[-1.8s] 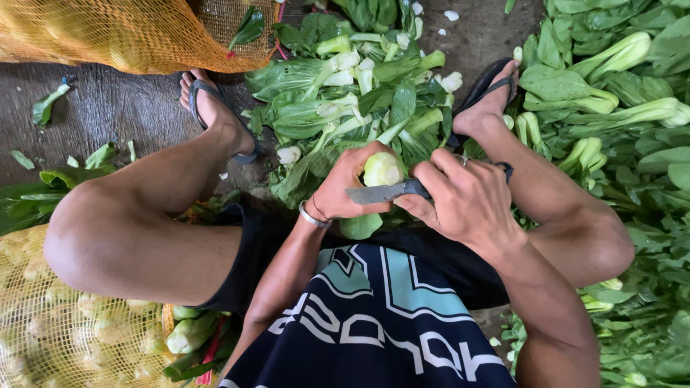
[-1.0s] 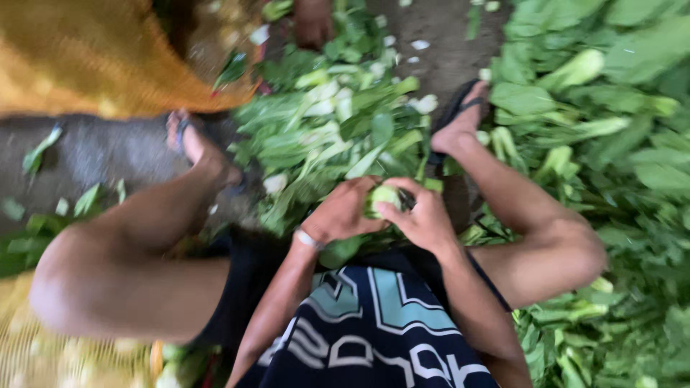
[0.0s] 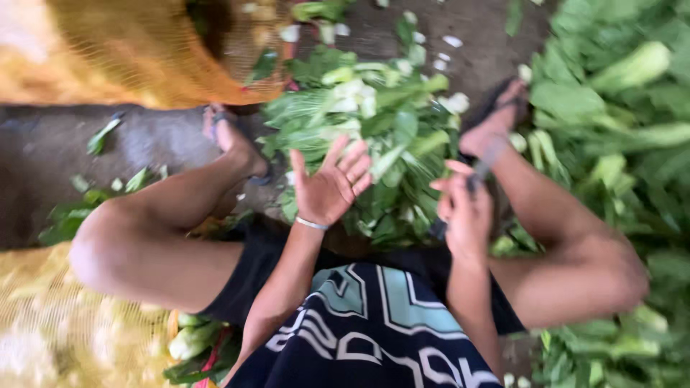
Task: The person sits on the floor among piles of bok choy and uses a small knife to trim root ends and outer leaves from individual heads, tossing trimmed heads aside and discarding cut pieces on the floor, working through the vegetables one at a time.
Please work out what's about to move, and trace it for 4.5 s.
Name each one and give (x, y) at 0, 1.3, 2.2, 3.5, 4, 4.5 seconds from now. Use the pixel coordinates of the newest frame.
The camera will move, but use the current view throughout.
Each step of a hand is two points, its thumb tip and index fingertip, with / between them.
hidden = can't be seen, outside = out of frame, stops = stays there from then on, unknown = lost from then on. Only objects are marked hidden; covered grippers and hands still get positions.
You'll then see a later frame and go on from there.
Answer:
black-handled knife: (474, 179) (467, 141) (479, 158) (413, 136) (405, 133) (406, 145)
open orange mesh sack of bok choy: (124, 52) (124, 52) (124, 52) outside outside outside
left hand: (357, 188)/(344, 162) (134, 345)/(95, 366) (103, 261)/(49, 246) outside outside outside
right hand: (456, 179)/(448, 166) (458, 136)/(453, 131) (477, 146)/(466, 139) (403, 133)/(397, 130) (394, 137)/(389, 134) (394, 145)/(389, 143)

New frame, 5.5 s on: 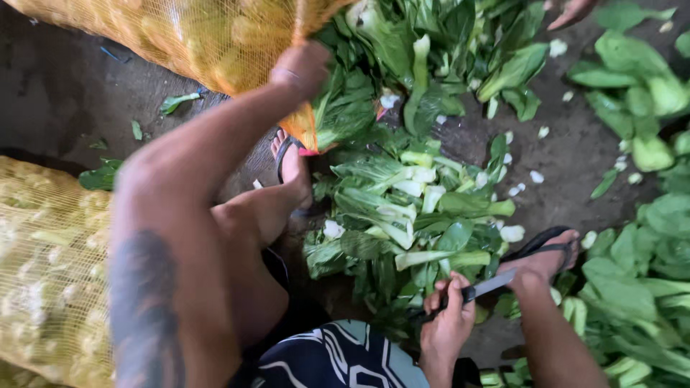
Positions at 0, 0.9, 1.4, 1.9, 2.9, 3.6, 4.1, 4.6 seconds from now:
black-handled knife: (469, 293) (459, 295) (478, 317) outside (463, 344) (485, 337) (505, 325) (495, 335)
large bok choy head: (343, 106) (324, 106) (342, 146) (444, 270) (446, 289) (437, 317) (434, 332) (437, 312)
open orange mesh sack of bok choy: (210, 38) (228, 84) stops
left hand: (313, 82)/(311, 78) (336, 123)/(292, 103) (359, 154)/(320, 119) (437, 226)/(459, 208) (431, 329)/(447, 262) (427, 355)/(447, 302) (420, 364)/(458, 309) (428, 344)/(442, 288)
right hand: (458, 282)/(453, 275) (450, 284)/(446, 277) (466, 304)/(462, 293) outside/(578, 356) (454, 354)/(495, 343) (477, 343)/(504, 338) (515, 340)/(524, 329) (447, 341)/(468, 305)

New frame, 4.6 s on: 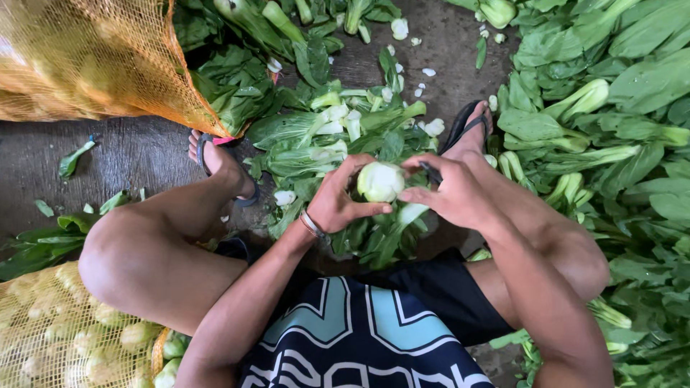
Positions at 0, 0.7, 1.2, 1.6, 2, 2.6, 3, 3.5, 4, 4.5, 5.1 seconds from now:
black-handled knife: (430, 172) (403, 171) (468, 152) (455, 197) (483, 181) (533, 153) (502, 152) (510, 125) (447, 156) (415, 186) (402, 205)
large bok choy head: (381, 183) (379, 181) (432, 202) (404, 219) hidden hidden hidden hidden hidden hidden hidden
slender bok choy head: hidden hidden hidden hidden hidden hidden (262, 81) (388, 96) (413, 163) (384, 172) (384, 190)
left hand: (387, 213)/(375, 163) (381, 198)/(364, 163) (367, 187)/(362, 174) (341, 173)/(318, 140) (298, 143)/(280, 124) (250, 92)/(247, 83) (261, 64)/(256, 64) (331, 87)/(339, 93) (386, 191)/(368, 132) (383, 198)/(390, 158) (385, 222)/(391, 189)
right hand: (398, 199)/(401, 164) (375, 209)/(388, 154) (461, 199)/(426, 165) (444, 202)/(461, 185) (466, 100)/(445, 105) (494, 160)/(504, 128) (466, 166)/(471, 133) (458, 146)/(475, 94) (401, 179)/(433, 151) (412, 200)/(427, 182) (397, 216)/(418, 191)

